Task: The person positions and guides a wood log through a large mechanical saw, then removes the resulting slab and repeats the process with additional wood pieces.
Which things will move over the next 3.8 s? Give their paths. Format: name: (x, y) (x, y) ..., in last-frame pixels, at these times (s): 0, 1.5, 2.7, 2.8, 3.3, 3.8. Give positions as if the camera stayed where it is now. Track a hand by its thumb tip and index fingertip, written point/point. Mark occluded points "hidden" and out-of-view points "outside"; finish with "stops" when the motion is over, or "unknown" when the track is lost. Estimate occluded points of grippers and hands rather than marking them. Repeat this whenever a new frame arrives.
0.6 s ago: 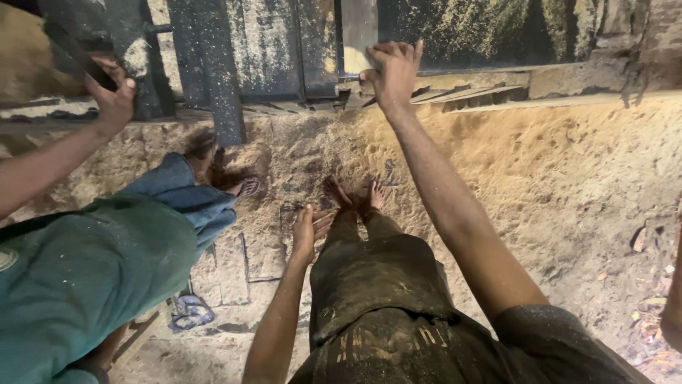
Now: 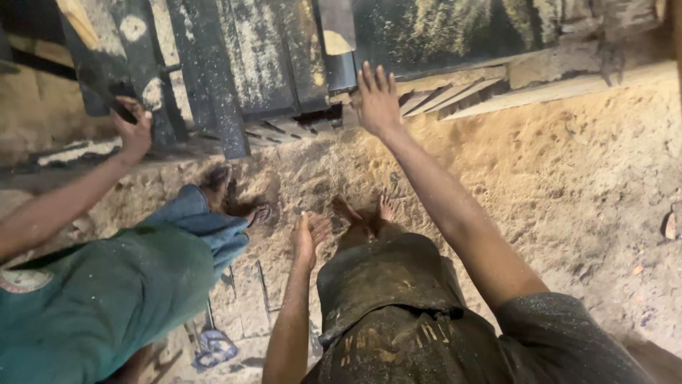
long dark bark-covered log: (305, 51) (305, 51) (289, 71) (286, 79) (261, 41) (258, 30)
left hand: (302, 215)/(311, 212) (298, 112)/(266, 111) (332, 138)/(290, 120) (327, 153)/(285, 132) (294, 108)/(245, 96) (320, 133)/(281, 116)
right hand: (356, 101)/(361, 73) (337, 137)/(339, 120) (326, 177)/(334, 130) (322, 195)/(329, 146) (335, 193)/(332, 166) (437, 254)/(438, 235)

